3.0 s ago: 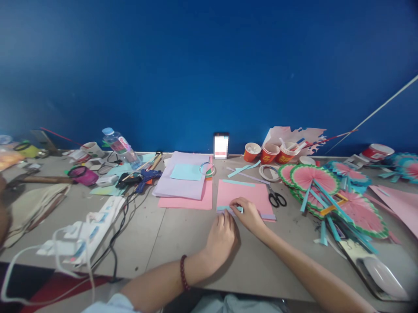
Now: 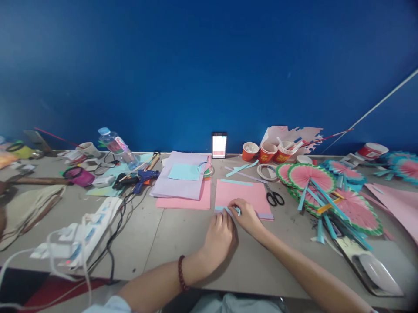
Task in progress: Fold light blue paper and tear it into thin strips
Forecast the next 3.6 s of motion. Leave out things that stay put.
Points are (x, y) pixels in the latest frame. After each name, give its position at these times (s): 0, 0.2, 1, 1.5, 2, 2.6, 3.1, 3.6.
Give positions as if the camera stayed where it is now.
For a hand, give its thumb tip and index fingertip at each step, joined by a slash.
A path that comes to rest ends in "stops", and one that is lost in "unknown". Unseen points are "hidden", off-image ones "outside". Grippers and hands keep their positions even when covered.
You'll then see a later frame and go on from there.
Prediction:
folded light blue paper strip: (227, 210) (227, 210) (237, 175) (244, 166) (243, 172) stops
light purple paper strip: (263, 216) (263, 216) (263, 216) (263, 216) (234, 207) (231, 205) stops
left hand: (228, 228)/(231, 214) (229, 228)/(230, 214) (226, 219)/(231, 216) (223, 214)/(227, 210) (224, 206)/(226, 207) (221, 202)/(222, 202) (223, 203)/(222, 207) (224, 204)/(222, 208)
right hand: (233, 208)/(229, 210) (232, 208)/(229, 210) (240, 181)/(238, 178) (243, 173)/(239, 169) (231, 199)/(227, 198) (238, 202)/(235, 209) (238, 207)/(237, 212) (234, 205)/(231, 200)

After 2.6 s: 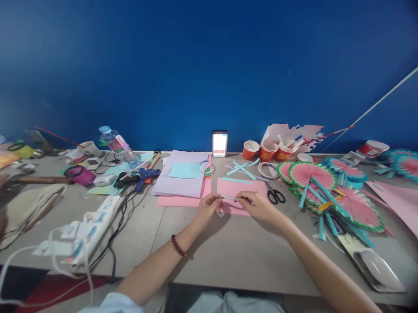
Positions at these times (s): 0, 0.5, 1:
right hand: (239, 199)/(237, 205) (239, 204)/(238, 209) (236, 202)/(232, 197)

